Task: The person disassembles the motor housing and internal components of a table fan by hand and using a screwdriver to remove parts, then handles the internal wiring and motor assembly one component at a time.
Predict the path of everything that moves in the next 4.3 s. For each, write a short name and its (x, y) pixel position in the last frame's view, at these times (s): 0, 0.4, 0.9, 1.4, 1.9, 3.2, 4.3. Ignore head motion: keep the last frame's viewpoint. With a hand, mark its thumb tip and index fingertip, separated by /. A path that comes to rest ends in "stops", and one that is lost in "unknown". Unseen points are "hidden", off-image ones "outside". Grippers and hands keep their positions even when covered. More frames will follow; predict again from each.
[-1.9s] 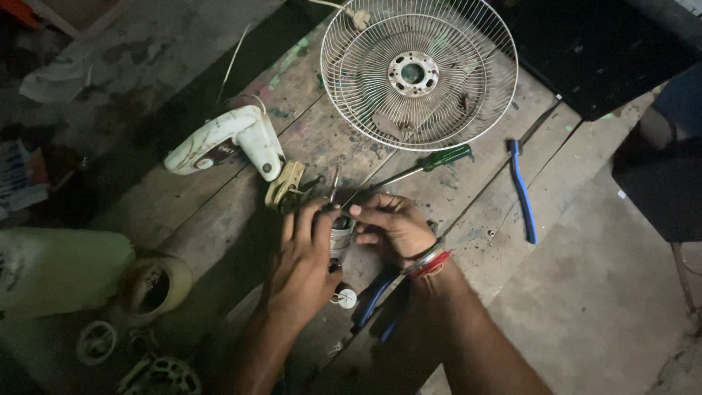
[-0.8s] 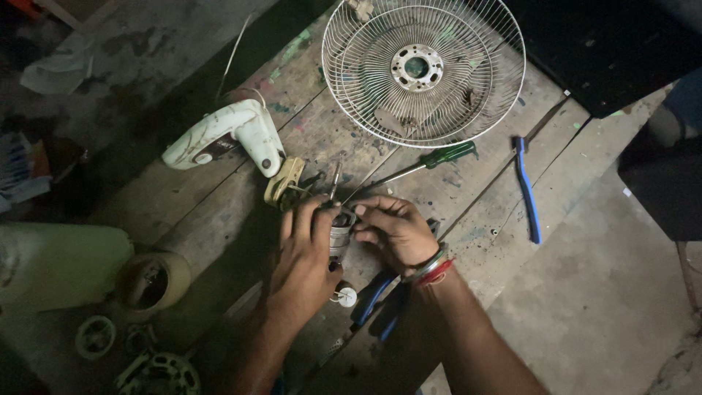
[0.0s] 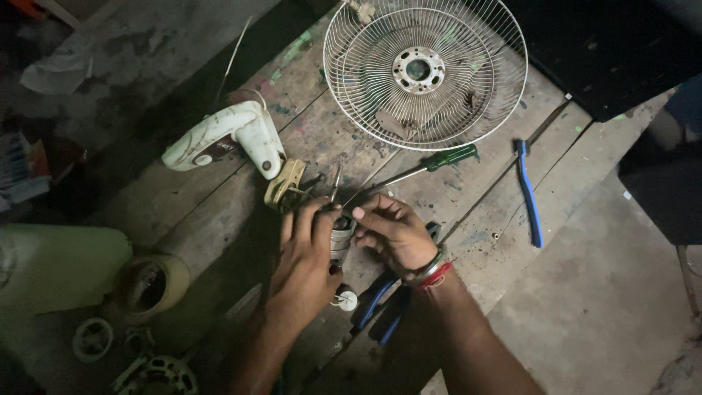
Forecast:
grey metal fan motor assembly: (338, 239) (338, 240) (338, 239) (338, 239) (338, 241) (299, 253) (333, 231)
left hand: (338, 279)/(335, 210) (336, 281)/(333, 209) (335, 279)/(333, 209) (335, 279)/(335, 210) (335, 281)/(334, 214) (258, 335)/(210, 259) (154, 337)/(126, 305)
right hand: (358, 211)/(356, 208) (357, 212)/(358, 211) (358, 212)/(356, 209) (355, 214)/(356, 210) (363, 212)/(358, 207) (246, 228)/(251, 211) (154, 275)/(162, 269)

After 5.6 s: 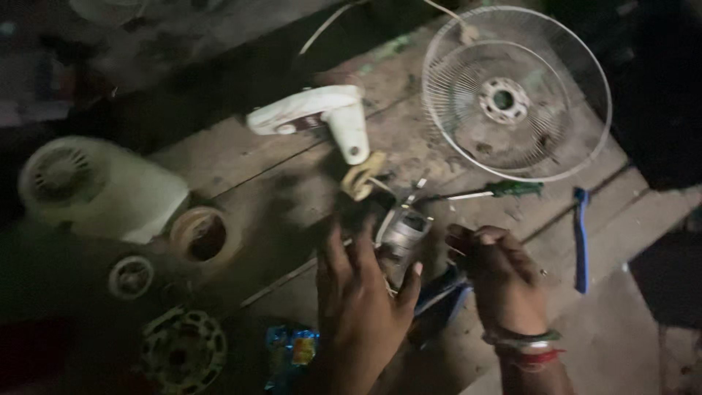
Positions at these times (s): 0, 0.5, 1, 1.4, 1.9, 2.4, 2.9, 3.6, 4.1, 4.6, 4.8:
grey metal fan motor assembly: (403, 234) (409, 226) (404, 252) (405, 264) (405, 262) (404, 262) (400, 263) (398, 263) (398, 261) (396, 262) (389, 263)
white plastic fan mounting arm with beige bracket: (331, 113) (331, 113) (362, 110) (400, 118) stops
left hand: (414, 269)/(361, 220) (433, 257)/(399, 189) (427, 273)/(403, 224) (420, 289)/(410, 236) (418, 288)/(406, 233) (418, 286)/(406, 231) (416, 288)/(401, 232) (415, 290)/(396, 232) (420, 286)/(397, 233) (419, 287)/(394, 235) (416, 286)/(391, 235)
right hand: (488, 242)/(480, 237) (458, 228)/(452, 232) (441, 217)/(435, 217) (439, 231)/(432, 227) (438, 233)/(431, 231) (439, 242)/(435, 234) (431, 241)/(432, 235) (436, 240)/(425, 230) (433, 238)/(428, 234) (441, 238)/(425, 221) (437, 240)/(400, 252)

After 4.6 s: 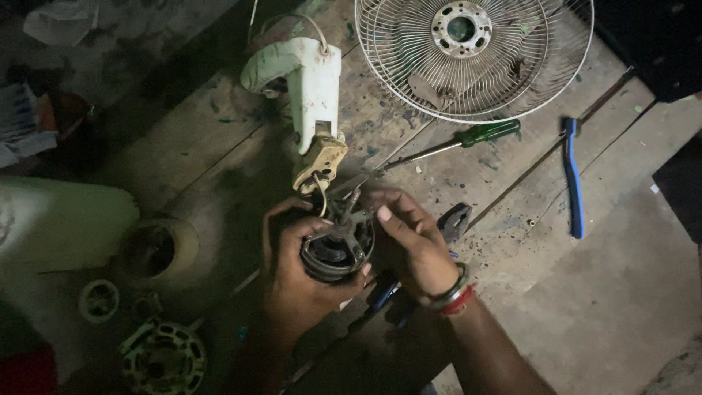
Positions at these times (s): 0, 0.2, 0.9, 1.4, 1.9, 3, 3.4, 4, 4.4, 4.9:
grey metal fan motor assembly: (338, 245) (338, 244) (335, 243) (346, 221) (353, 201) stops
white plastic fan mounting arm with beige bracket: (309, 74) (309, 74) (298, 76) (218, 110) (235, 93) (226, 96) stops
left hand: (365, 269)/(322, 218) (363, 268)/(321, 218) (367, 270)/(311, 216) (359, 256)/(296, 218) (328, 217)/(311, 177) (331, 201)/(322, 188) (332, 204)/(322, 182) (330, 205)/(317, 190) stops
right hand: (383, 213)/(368, 195) (387, 213)/(355, 228) (375, 198)/(342, 208) (360, 219)/(384, 176) (353, 222)/(388, 178) (363, 212)/(378, 182) (346, 222)/(375, 177) (346, 225)/(377, 185) stops

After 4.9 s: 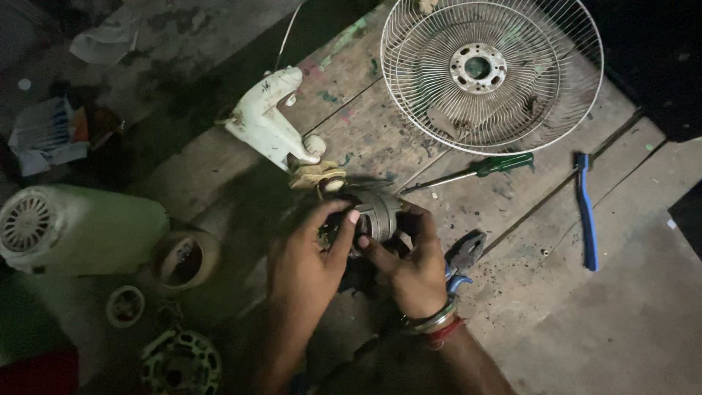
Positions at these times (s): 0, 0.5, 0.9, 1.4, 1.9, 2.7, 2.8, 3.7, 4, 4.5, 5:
white plastic fan mounting arm with beige bracket: (264, 120) (264, 120) (264, 120) (264, 120) (264, 120) (264, 120) (264, 120) (302, 107) (298, 110) (272, 135) (268, 134)
left hand: (354, 221)/(344, 209) (351, 218)/(345, 201) (349, 223)/(336, 205) (348, 222)/(324, 206) (344, 224)/(330, 211) (350, 218)/(350, 203) (350, 223)/(356, 201) (331, 241)/(301, 208) (349, 203)/(346, 208) (340, 201)/(335, 192) (299, 226)/(295, 218)
right hand: (365, 241)/(395, 209) (365, 244)/(396, 207) (413, 220)/(403, 212) (402, 204)/(400, 207) (399, 202)/(397, 212) (411, 200)/(403, 203) (411, 196)/(403, 202) (407, 215)/(404, 187) (405, 217)/(400, 186) (403, 213)/(401, 190) (405, 204)/(404, 176)

